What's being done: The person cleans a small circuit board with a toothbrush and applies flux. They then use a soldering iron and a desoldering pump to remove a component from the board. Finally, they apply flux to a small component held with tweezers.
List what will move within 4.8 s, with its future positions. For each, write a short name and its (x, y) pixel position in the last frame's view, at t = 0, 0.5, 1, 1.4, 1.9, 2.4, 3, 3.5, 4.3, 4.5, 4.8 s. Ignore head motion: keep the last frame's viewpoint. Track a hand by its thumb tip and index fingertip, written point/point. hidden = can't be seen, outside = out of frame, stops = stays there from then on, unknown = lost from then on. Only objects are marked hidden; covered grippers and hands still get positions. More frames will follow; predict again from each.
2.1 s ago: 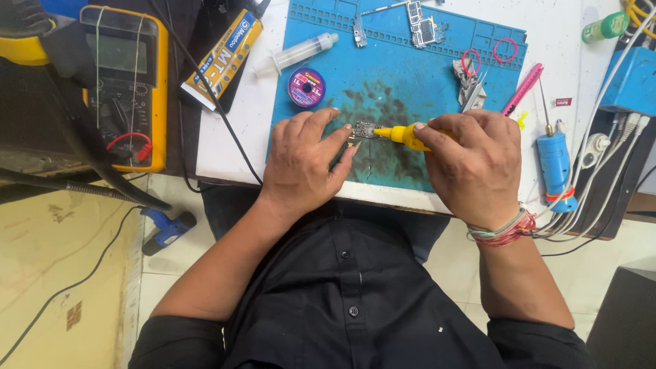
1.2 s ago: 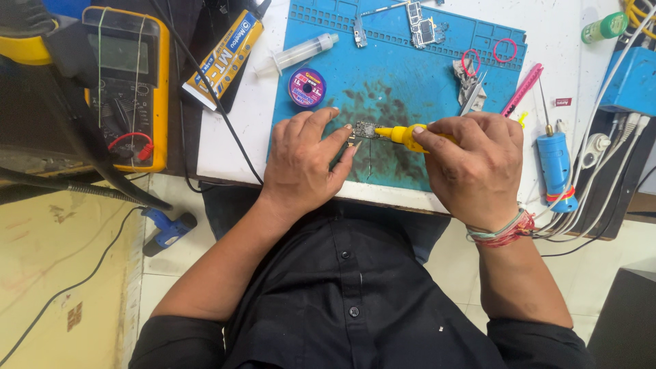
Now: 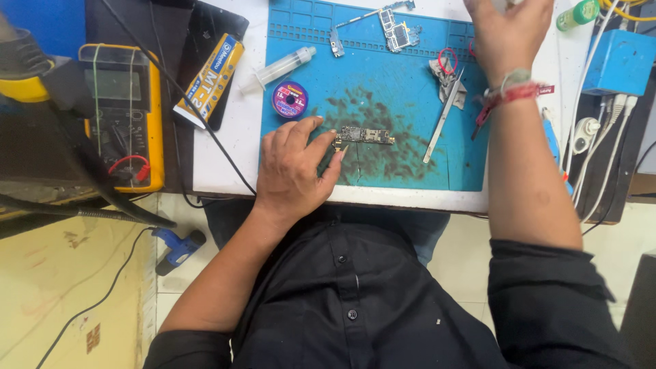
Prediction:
yellow squeeze bottle: (485, 36) outside stops
small circuit board: (364, 135) (368, 137) (364, 138) (360, 138) (364, 139) (348, 139) (348, 141) (361, 142) (349, 141) (351, 144) (352, 146)
white and red toothbrush: hidden hidden hidden hidden (458, 94) (390, 168) (393, 171) (430, 167) (422, 126) (406, 126) (408, 118)
left hand: (339, 157)/(332, 134) (341, 160)/(336, 135) (339, 160)/(330, 135) (336, 160)/(329, 134) (339, 160)/(334, 136) (340, 158)/(338, 137) (339, 158)/(337, 140) (337, 158)/(337, 138) (363, 167)/(334, 112) stops
right hand: (481, 2)/outside (496, 86)/(510, 80) (617, 47)/(630, 38) (607, 56)/(623, 44) (437, 130)/(446, 109) (362, 149)/(356, 134) (361, 152)/(353, 135) (384, 143)/(386, 132) (379, 135)/(373, 126) (374, 138)/(359, 132) (380, 140)/(358, 134)

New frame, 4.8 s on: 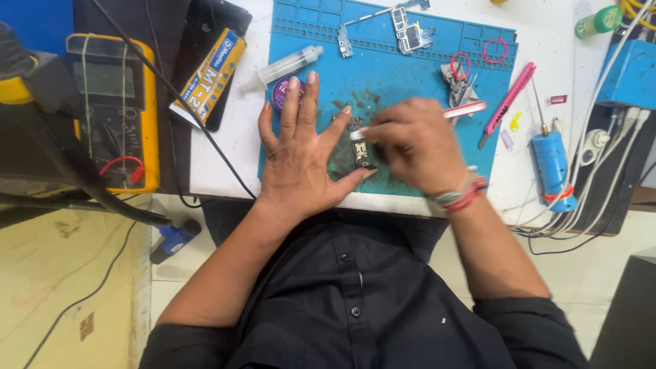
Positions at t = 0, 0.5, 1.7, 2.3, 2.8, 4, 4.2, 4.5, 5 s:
small circuit board: (360, 147) (357, 145) (355, 143) (356, 145) (353, 149) (348, 143) (349, 145) (350, 144) (346, 140)
white and red toothbrush: (420, 120) (411, 117) (410, 128) (420, 137) (416, 140) (412, 137) (411, 138) (414, 130) (407, 131)
left hand: (368, 172)/(346, 111) (367, 171)/(345, 110) (364, 172)/(345, 109) (363, 175)/(346, 111) (359, 174)/(342, 110) (351, 171)/(342, 103) stops
right hand: (389, 141)/(366, 135) (383, 137)/(362, 130) (373, 135)/(360, 129) (378, 138)/(367, 133) (375, 139)/(363, 135) stops

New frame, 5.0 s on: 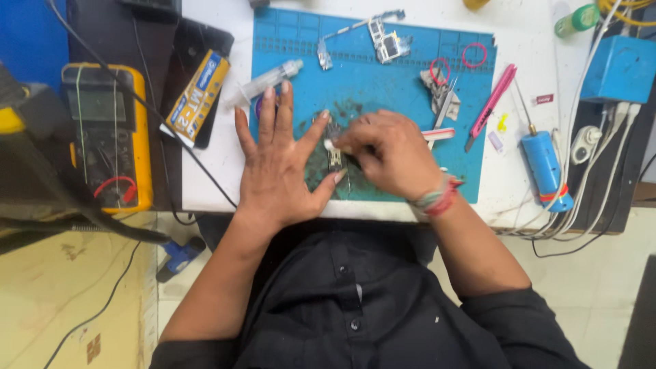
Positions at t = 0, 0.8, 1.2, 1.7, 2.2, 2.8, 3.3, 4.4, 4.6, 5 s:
white and red toothbrush: (393, 138) (448, 91) stops
white magnifying loupe: (585, 145) hidden hidden (376, 158) (367, 153) (346, 150) stops
left hand: (339, 180)/(326, 117) (344, 179)/(319, 122) (341, 177)/(318, 129) (341, 181)/(317, 128) (335, 179)/(320, 136) stops
right hand: (358, 150)/(341, 144) (584, 142)/(603, 144) (580, 143)/(605, 139) (404, 165)/(416, 156) (370, 168)/(382, 137) (345, 164)/(358, 140) stops

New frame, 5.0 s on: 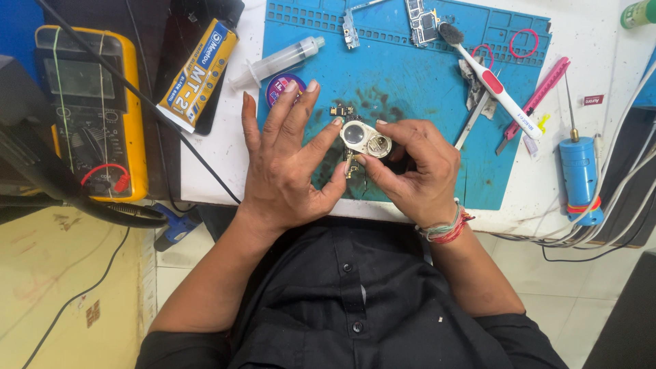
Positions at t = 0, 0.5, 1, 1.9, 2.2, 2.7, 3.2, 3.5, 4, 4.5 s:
white magnifying loupe: (366, 139) (366, 138) (367, 138) (367, 138) (412, 106) (412, 99) (416, 97) stops
clear flux syringe: (283, 59) (283, 59) (283, 59) (283, 59) (283, 59) (283, 59) (283, 59) (296, 44) (291, 34) (319, 141)
metal tweezers: (468, 125) (468, 125) (468, 125) (468, 125) (468, 125) (468, 125) (468, 125) (468, 125) (494, 118) (617, 122)
left hand: (344, 166)/(338, 125) (344, 166)/(338, 125) (344, 166)/(338, 125) (344, 165)/(338, 125) (322, 153)/(309, 104) (303, 146)/(277, 105) (298, 110)/(257, 73) (304, 54)/(278, 34) (299, 49)/(281, 20) (333, 146)/(322, 122)
right hand: (362, 158)/(381, 124) (361, 159)/(382, 124) (363, 158)/(383, 121) (366, 153)/(387, 117) (403, 124)/(434, 99) (412, 122)/(433, 101) (404, 129)/(415, 117) (408, 128)/(416, 119) (475, 122)/(492, 121) (602, 153)/(627, 131)

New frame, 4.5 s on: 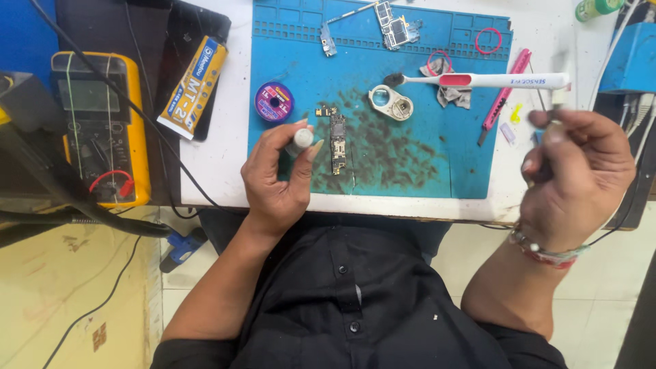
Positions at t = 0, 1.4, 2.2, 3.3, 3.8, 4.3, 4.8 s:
clear flux syringe: (300, 140) (309, 143) (316, 144) (317, 143) (298, 60) (266, 47) (266, 47)
metal tweezers: (559, 103) (398, 168) (405, 171) (402, 168) (416, 145) (386, 160) (383, 159)
left hand: (316, 146)/(303, 125) (321, 146)/(311, 126) (324, 148)/(315, 128) (323, 148)/(314, 127) (290, 85)/(288, 47) (332, 153)/(325, 135) (342, 164)/(335, 145)
right hand: (557, 134)/(574, 112) (382, 168)/(384, 152) (387, 167)/(389, 153) (392, 168)/(393, 153) (409, 148)/(408, 132) (374, 157)/(376, 144) (371, 158)/(372, 146)

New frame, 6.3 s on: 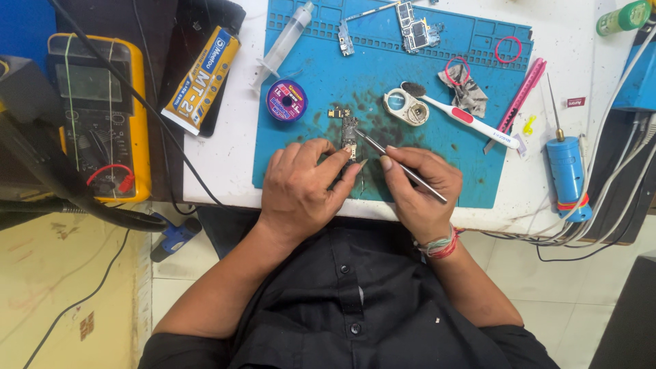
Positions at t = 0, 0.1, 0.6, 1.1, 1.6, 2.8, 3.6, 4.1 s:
metal tweezers: (401, 165) (403, 173) (399, 166) (445, 167) (514, 100) stops
purple desoldering wick spool: (286, 100) (286, 100) (286, 100) (286, 100) (288, 99) (291, 128) (264, 188) (178, 230)
left hand: (357, 171)/(349, 150) (357, 170)/(348, 150) (356, 169)/(348, 150) (345, 160)/(330, 139) (308, 113)/(283, 83) (305, 136)/(289, 115) (276, 191)/(257, 171) (197, 242)/(168, 208)
right hand: (387, 162)/(389, 152) (385, 162)/(387, 152) (385, 161)/(387, 150) (433, 151)/(436, 140) (477, 132)/(505, 114) (405, 162)/(400, 152) unknown

